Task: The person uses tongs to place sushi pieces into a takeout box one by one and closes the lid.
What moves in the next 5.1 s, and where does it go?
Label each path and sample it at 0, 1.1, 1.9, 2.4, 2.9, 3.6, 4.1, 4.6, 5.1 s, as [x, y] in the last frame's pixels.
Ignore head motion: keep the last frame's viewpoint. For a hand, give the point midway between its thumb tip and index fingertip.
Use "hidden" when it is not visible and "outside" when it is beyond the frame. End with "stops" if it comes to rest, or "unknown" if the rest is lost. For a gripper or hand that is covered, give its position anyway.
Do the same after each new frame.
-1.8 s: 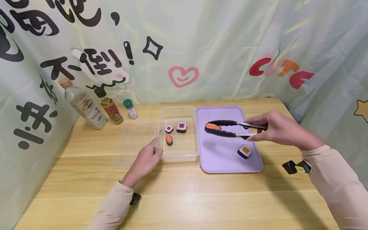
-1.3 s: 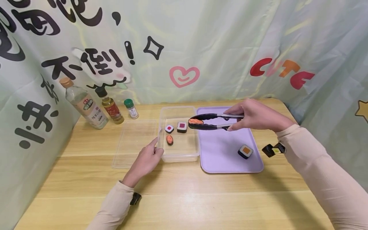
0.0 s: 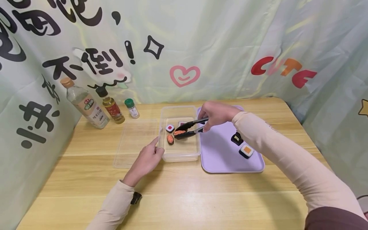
black and steel tongs: [194, 128] [195, 128] [228, 121] [256, 138] [269, 152] [272, 158] [272, 159] [270, 153] [263, 135]
square sushi roll with orange center: [246, 151] [246, 151] [246, 151] [246, 151] [246, 151] [247, 151] [247, 151] [246, 145] [239, 129]
right hand: [205, 129] [205, 128] [238, 123] [268, 143] [282, 156] [284, 162] [284, 163] [283, 156] [275, 139]

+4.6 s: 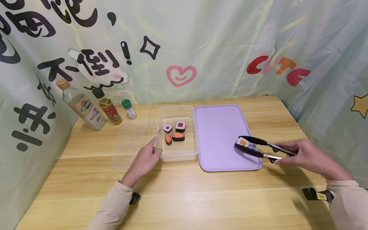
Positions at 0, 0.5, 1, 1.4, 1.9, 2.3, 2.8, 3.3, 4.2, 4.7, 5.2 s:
black and steel tongs: [267, 150] [259, 133] [243, 120] [229, 116] [208, 119] [198, 126] [193, 133] [191, 137] [193, 137] [202, 124] [227, 114]
square sushi roll with orange center: [243, 143] [235, 127] [220, 117] [206, 115] [187, 123] [179, 132] [177, 141] [176, 147] [178, 148] stops
right hand: [279, 154] [271, 137] [255, 122] [239, 118] [219, 120] [209, 126] [203, 132] [200, 136] [202, 137] [213, 124] [237, 116]

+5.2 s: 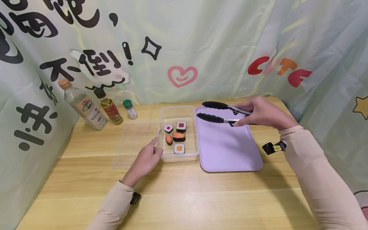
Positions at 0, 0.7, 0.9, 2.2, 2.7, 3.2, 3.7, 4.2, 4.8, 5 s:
black and steel tongs: [228, 114] [256, 119] [262, 119] [267, 130] stops
left hand: [162, 142] [162, 142] [162, 142] [162, 142] [162, 141] [154, 140] [138, 149] [126, 151] [119, 153] [119, 155]
right hand: [237, 117] [262, 119] [266, 121] [269, 132] [270, 130] [278, 126] [254, 129] [202, 158] [161, 178] [156, 171]

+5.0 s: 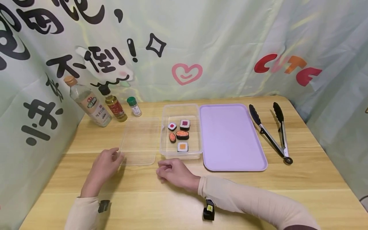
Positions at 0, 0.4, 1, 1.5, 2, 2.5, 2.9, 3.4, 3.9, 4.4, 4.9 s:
clear plastic lid: [140, 141] [140, 141] [138, 139] [135, 137] [143, 127] [162, 118] [174, 114] [179, 107] [179, 100] [180, 96] [181, 100]
left hand: [123, 152] [122, 153] [118, 158] [115, 159] [124, 147] [141, 136] [153, 132] [161, 120] [161, 106] stops
right hand: [159, 169] [156, 164] [155, 163] [154, 166] [167, 148] [187, 125] [198, 112] [204, 106] [204, 101] [207, 99] [206, 102]

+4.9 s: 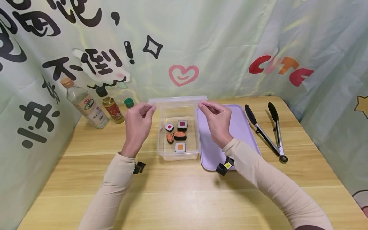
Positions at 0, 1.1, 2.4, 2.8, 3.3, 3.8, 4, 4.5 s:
clear plastic lid: [178, 101] [179, 119] [179, 128] stops
left hand: [158, 107] [159, 118] [162, 129] [165, 129] [165, 130] [168, 114] [172, 110] [174, 109]
right hand: [203, 103] [202, 118] [200, 129] [198, 132] [198, 132] [193, 114] [189, 110] [184, 109]

